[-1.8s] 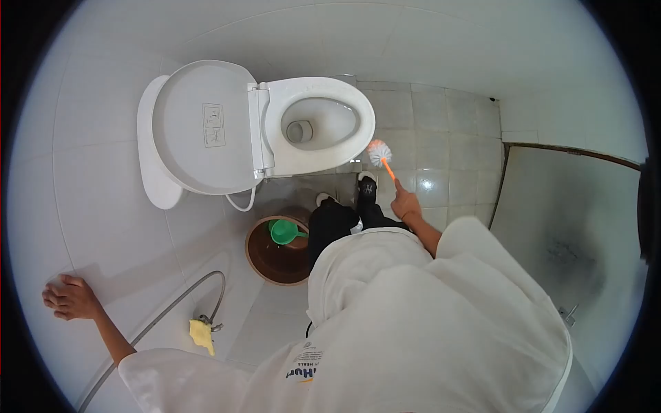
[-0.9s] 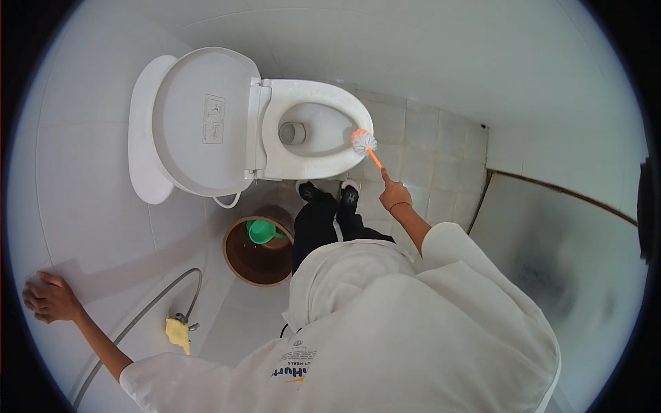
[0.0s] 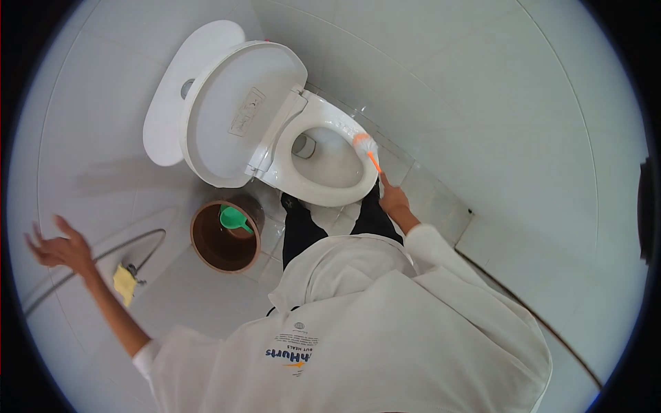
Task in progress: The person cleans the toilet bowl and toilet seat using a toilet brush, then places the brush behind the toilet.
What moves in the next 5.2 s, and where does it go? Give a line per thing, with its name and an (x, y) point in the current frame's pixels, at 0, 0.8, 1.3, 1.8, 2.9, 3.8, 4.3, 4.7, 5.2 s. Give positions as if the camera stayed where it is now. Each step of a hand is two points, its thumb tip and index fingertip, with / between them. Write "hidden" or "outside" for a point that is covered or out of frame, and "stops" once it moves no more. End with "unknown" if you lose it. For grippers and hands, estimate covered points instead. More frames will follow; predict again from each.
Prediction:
orange toilet brush with white bristles: (372, 157) (382, 154) (380, 154) (341, 120) (338, 126) (304, 139) (317, 161) (319, 167) (358, 185)
left hand: (58, 212)/(34, 219) (362, 291)/(362, 289) (367, 311)/(365, 308) (405, 287)/(397, 291) (424, 273)/(421, 271) (431, 271)/(425, 270) (430, 276)/(427, 274) unknown
right hand: (386, 196)/(383, 173) (414, 174)/(397, 155) (404, 173)/(392, 157) (377, 139)/(358, 121) (379, 130)/(355, 122) (345, 135)/(320, 134) (342, 170)/(325, 161) (326, 174)/(329, 178) (376, 187)/(363, 188)

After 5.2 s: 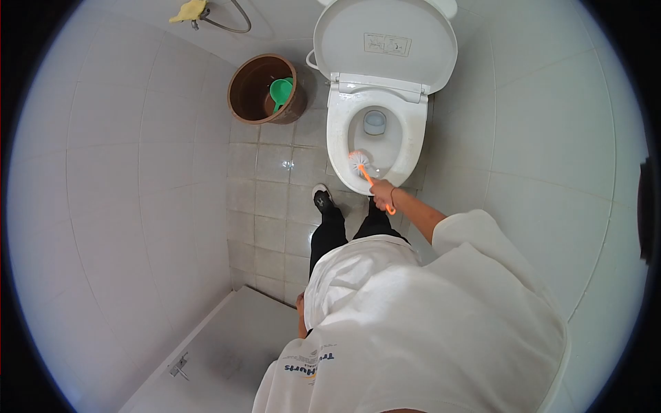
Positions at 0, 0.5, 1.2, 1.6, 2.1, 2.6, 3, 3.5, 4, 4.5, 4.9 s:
orange toilet brush with white bristles: (367, 176) (372, 184) (373, 184) (402, 149) (401, 155) (395, 166) (367, 121) (366, 125) (392, 117) (404, 144) (380, 179)
right hand: (372, 192)/(365, 183) (379, 196)/(371, 189) (387, 195)/(383, 189) (421, 167)/(414, 153) (419, 164)/(410, 153) (413, 180)/(414, 183) (374, 130)/(378, 136) (372, 139)/(373, 140) (401, 127)/(403, 130) (407, 155)/(411, 156) (402, 194)/(404, 191)

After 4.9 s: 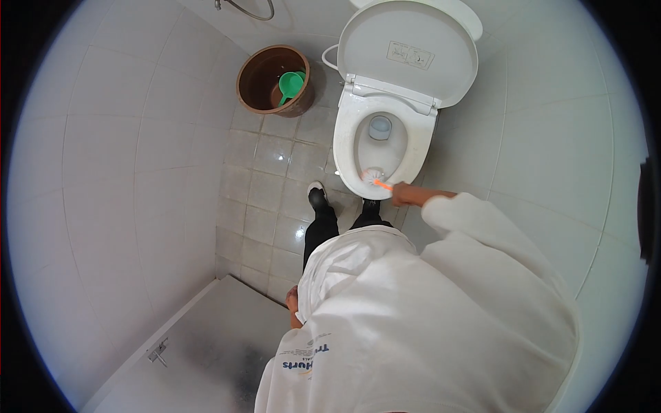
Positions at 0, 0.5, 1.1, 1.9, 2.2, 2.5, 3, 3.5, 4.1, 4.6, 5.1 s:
orange toilet brush with white bristles: (383, 185) (375, 179) (380, 184) (428, 181) (435, 151) (434, 173) (439, 172) (437, 168) (436, 171) (442, 157) (438, 169)
right hand: (402, 202)/(404, 199) (390, 197)/(389, 190) (396, 199)/(396, 194) (431, 218)/(433, 200) (433, 184)/(438, 166) (426, 198)/(433, 186) (436, 188)/(437, 179) (434, 182)/(434, 174) (434, 180)/(431, 175) (436, 167)/(435, 165) (434, 177)/(432, 172)

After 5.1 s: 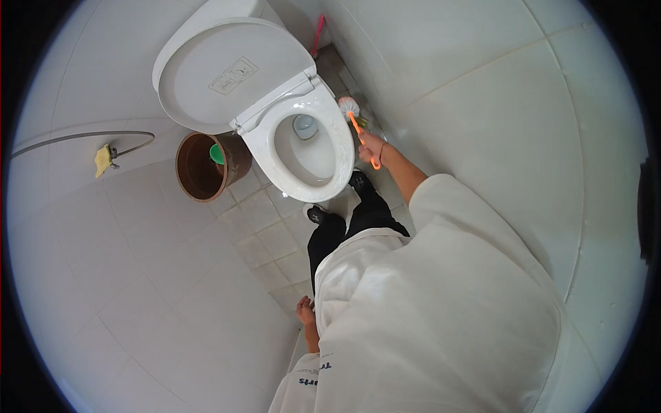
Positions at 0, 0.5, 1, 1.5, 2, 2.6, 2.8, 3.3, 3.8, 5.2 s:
orange toilet brush with white bristles: (356, 125) (366, 171) (340, 218) (318, 225) (304, 221) (275, 209) (248, 194) (225, 170) (237, 182) (333, 224)
left hand: (306, 300)/(304, 295) (289, 295)/(288, 291) (248, 319)/(250, 316) (233, 299)/(234, 295) (197, 267)/(199, 264) (168, 228)/(171, 225) (159, 219)/(163, 216) (144, 205)/(148, 203) (153, 203)/(157, 202) (226, 272)/(230, 269)
right hand: (358, 135)/(355, 131) (368, 180)/(363, 177) (340, 224)/(336, 221) (319, 226)/(320, 234) (301, 219)/(301, 226) (276, 203)/(274, 210) (249, 196)/(247, 201) (228, 166)/(228, 170) (238, 182)/(238, 187) (329, 229)/(329, 225)

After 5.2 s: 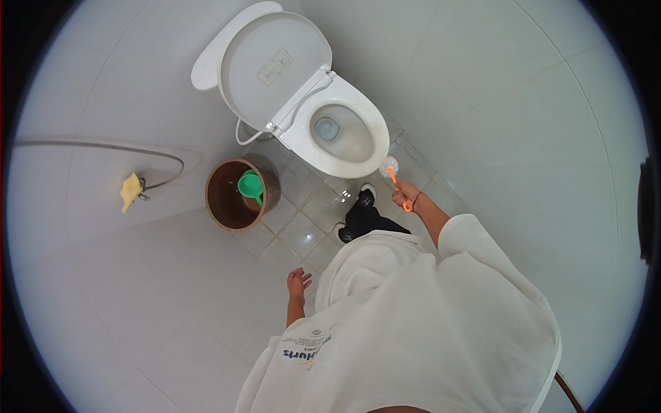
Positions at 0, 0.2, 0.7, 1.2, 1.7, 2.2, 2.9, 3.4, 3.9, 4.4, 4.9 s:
orange toilet brush with white bristles: (395, 180) (397, 181) (386, 146) (319, 58) (303, 53) (259, 86) (236, 114) (248, 80) (266, 65) (258, 70) (269, 66)
white toilet seat: (339, 130) (339, 130) (319, 117) (290, 82) (286, 78) stops
left hand: (300, 271)/(302, 269) (319, 294)/(321, 292) (315, 278)/(317, 276) (343, 282)/(342, 280) (363, 289)/(361, 286) (264, 249)/(266, 248) unknown
right hand: (393, 185)/(391, 183) (402, 188)/(399, 184) (403, 151)/(385, 143) (336, 60)/(327, 60) (321, 59)/(308, 57) (257, 115)/(264, 95) (236, 151)/(244, 133) (243, 114)/(254, 95) (257, 88)/(267, 77) (248, 100)/(263, 81) (259, 97)/(273, 82)

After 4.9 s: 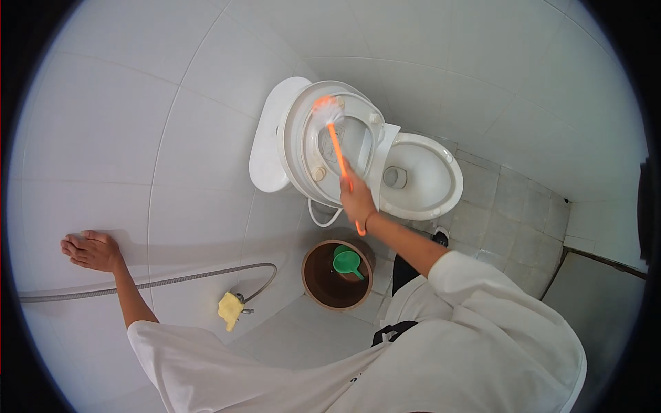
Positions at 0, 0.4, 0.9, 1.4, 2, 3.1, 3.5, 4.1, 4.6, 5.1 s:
orange toilet brush with white bristles: (337, 146) (332, 164) (329, 194) (332, 191) (331, 196) (377, 140) stops
right hand: (343, 180)/(347, 160) (341, 201)/(344, 175) (340, 238)/(343, 210) (346, 231)/(347, 205) (343, 237)/(346, 210) (373, 160)/(376, 147) stops

